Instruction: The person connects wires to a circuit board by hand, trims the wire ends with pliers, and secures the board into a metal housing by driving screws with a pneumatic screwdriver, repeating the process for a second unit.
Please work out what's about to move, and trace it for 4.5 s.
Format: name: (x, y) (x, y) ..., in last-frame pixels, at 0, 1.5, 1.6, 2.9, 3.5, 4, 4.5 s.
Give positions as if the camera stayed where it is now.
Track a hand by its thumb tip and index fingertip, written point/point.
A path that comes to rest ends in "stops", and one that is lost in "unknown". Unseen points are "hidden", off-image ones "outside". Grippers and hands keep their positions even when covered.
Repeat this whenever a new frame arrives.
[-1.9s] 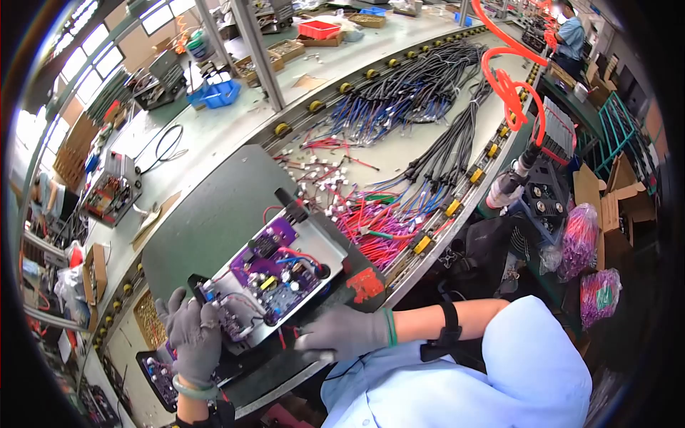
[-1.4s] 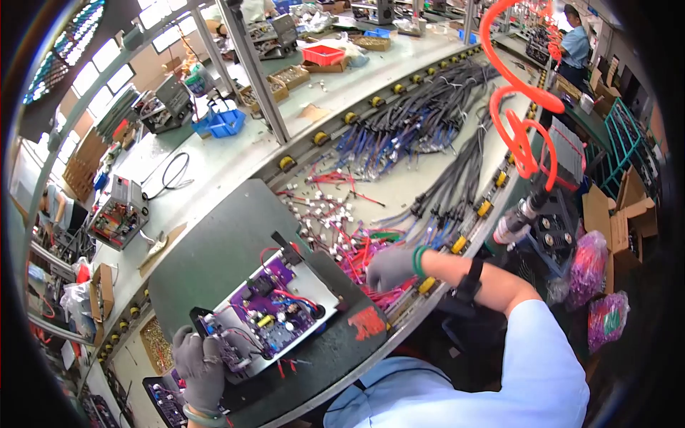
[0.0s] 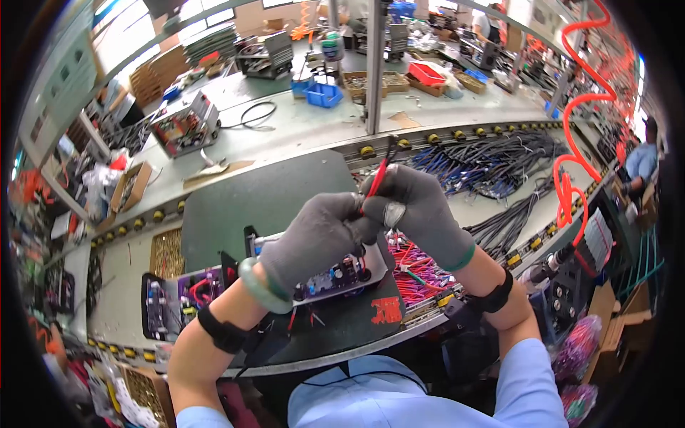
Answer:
short red wire: (377, 180) (317, 233) (318, 235) (321, 226) (331, 232) (338, 225) (344, 218)
left hand: (377, 225)/(374, 231) (326, 247)/(326, 245) (327, 250)/(325, 248) (331, 241)/(328, 241) (334, 243)/(338, 236) (351, 224)/(345, 221) (344, 227)/(342, 224)
right hand: (367, 206)/(367, 198) (348, 242)/(347, 236) (351, 243)/(348, 238) (340, 234)/(342, 225) (352, 226)/(349, 218) (367, 219)/(366, 216) (372, 221)/(375, 217)

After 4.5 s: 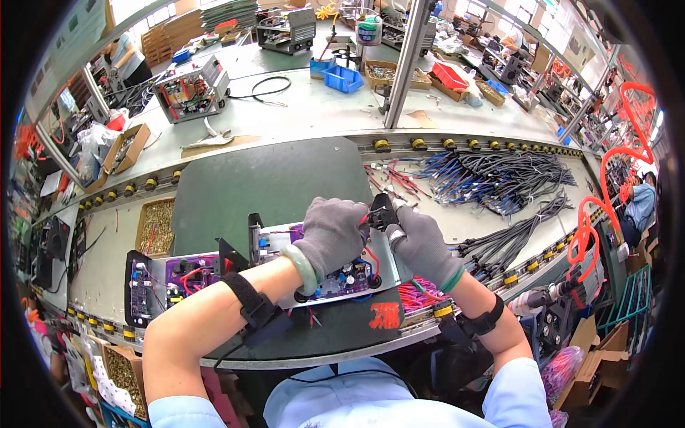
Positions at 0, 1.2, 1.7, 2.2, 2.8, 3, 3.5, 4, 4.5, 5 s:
metal housing unit with purple circuit board: (182, 284) (182, 284) (182, 284) (182, 284) (186, 292) (205, 294) (215, 288) (203, 305) stops
short red wire: (364, 219) (373, 217) (374, 217) (381, 228) (381, 228) (381, 228) (381, 228) hidden hidden hidden
black power cable with blue and brown leads: hidden hidden hidden hidden (502, 218) (515, 200) (266, 333) (263, 311) (268, 309) (272, 307)
left hand: (361, 228)/(359, 225) (365, 225)/(356, 224) (366, 225)/(360, 226) (347, 237)/(345, 216) (145, 293)/(158, 299) (165, 322)/(169, 306) (182, 336)/(171, 306) (193, 331)/(177, 303) (257, 322)/(251, 320) (255, 321)/(250, 316)
right hand: (392, 226)/(395, 222) (394, 232)/(397, 202) (391, 237)/(395, 208) (437, 223)/(432, 217) (496, 220)/(500, 213) (505, 217)/(508, 206) (284, 343)/(277, 325) (286, 316)/(278, 305) (289, 314)/(289, 310) (289, 317)/(283, 300)

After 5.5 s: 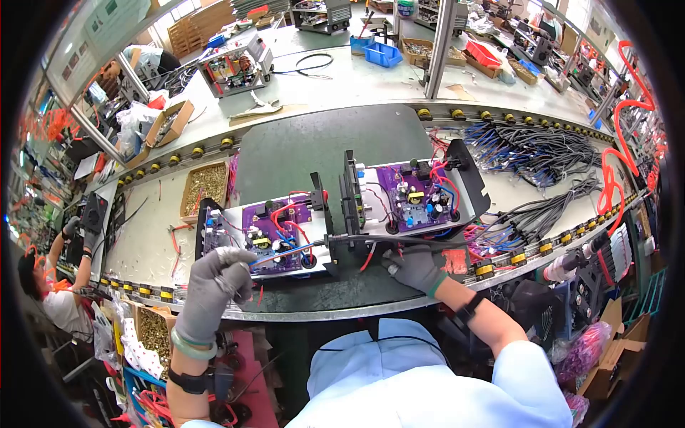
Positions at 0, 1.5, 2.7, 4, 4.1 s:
black power cable with blue and brown leads: (348, 239) (326, 241) stops
left hand: (250, 269)/(255, 261) (299, 207)/(294, 210) (295, 221)/(291, 219) stops
right hand: (387, 272)/(388, 268) (326, 212)/(320, 205) (323, 205)/(317, 174) (329, 205)/(325, 180) (334, 205)/(328, 183)

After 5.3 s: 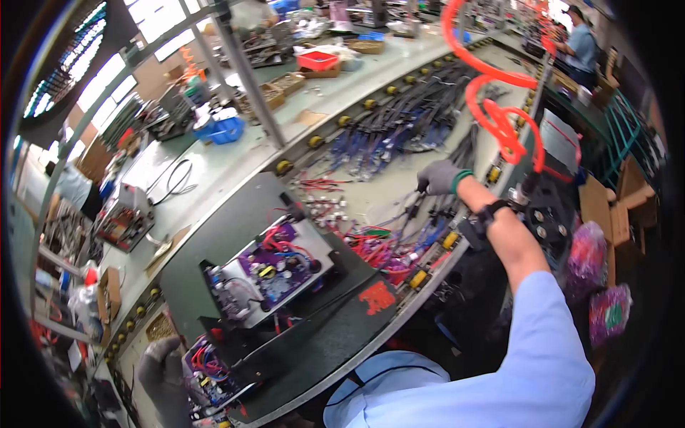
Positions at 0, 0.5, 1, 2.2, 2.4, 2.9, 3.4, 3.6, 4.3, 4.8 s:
black power cable with blue and brown leads: (415, 203) (320, 230) (324, 229) (329, 234) (321, 238) (310, 245) (318, 240) stops
left hand: (174, 353)/(173, 343) (293, 259)/(292, 243) (311, 244)/(306, 246) (316, 255)/(311, 250) (307, 270)/(304, 254) (267, 218)/(275, 213) (289, 223)/(289, 221) (281, 237)/(276, 237) (286, 232)/(285, 230) (287, 229)/(282, 234)
right hand: (425, 192)/(421, 187) (327, 229)/(314, 221) (338, 226)/(329, 219) (338, 238)/(336, 226) (338, 234)/(324, 215) (280, 209)/(253, 183) (293, 219)/(288, 210) (299, 215)/(300, 206) (301, 218)/(304, 210) (289, 218)/(284, 210)

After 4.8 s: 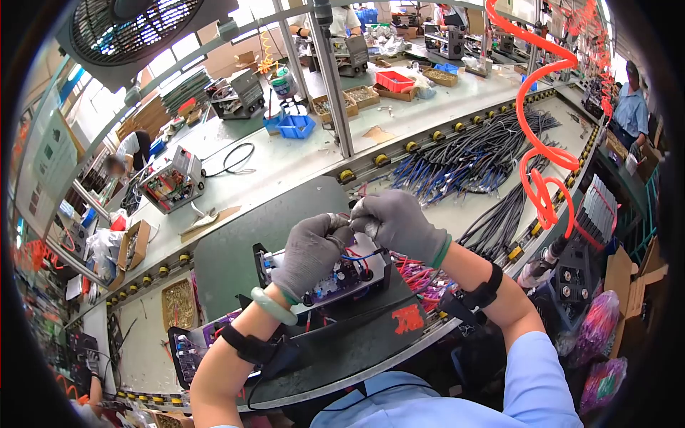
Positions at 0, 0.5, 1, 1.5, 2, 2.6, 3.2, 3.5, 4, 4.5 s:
black power cable with blue and brown leads: (380, 251) (375, 255) (384, 246) (394, 237) (407, 231) stops
pliers with green and red handles: hidden hidden hidden hidden hidden (379, 344) (354, 324) (345, 325) (341, 330) (254, 402)
left hand: (355, 235)/(348, 238) (341, 240)/(340, 240) (345, 234)/(348, 230) (275, 288)/(276, 266) (310, 379)/(314, 367) (317, 327)/(323, 324) (317, 327)/(323, 327) (320, 327)/(323, 326) (334, 339)/(335, 341) (224, 397)/(223, 391)
right hand: (360, 226)/(358, 217) (369, 227)/(370, 220) (367, 225)/(368, 218) (403, 227)/(397, 218) (427, 289)/(428, 286) (390, 359)/(378, 328) (363, 337)/(355, 318) (349, 340)/(346, 325) (347, 347)/(339, 334) (252, 416)/(260, 408)

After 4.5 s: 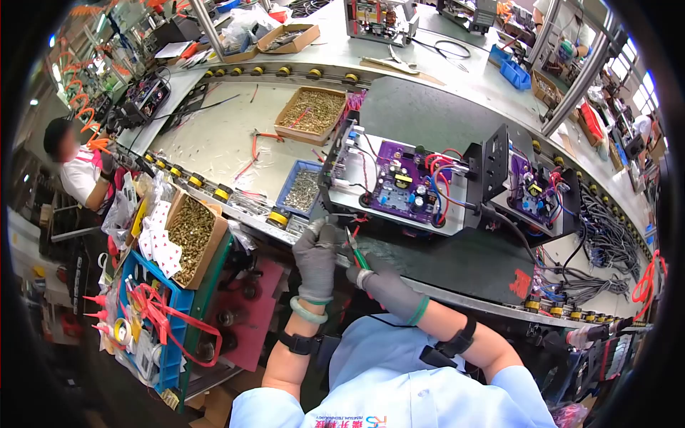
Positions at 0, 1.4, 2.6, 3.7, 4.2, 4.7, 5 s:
metal housing unit with purple circuit board: (532, 190) (532, 179) (519, 202) stops
metal housing unit with purple circuit board: (405, 182) (400, 163) (406, 181) stops
pliers with green and red handles: (358, 255) (480, 275) stops
pneumatic screwdriver with orange coiled hose: (583, 336) hidden hidden hidden hidden (508, 259) (584, 263)
left hand: (329, 227)/(331, 220) (354, 171)/(348, 157) (221, 226)/(205, 213) unknown
right hand: (352, 270)/(356, 266) (532, 198)/(538, 170) (590, 196)/(587, 180) unknown

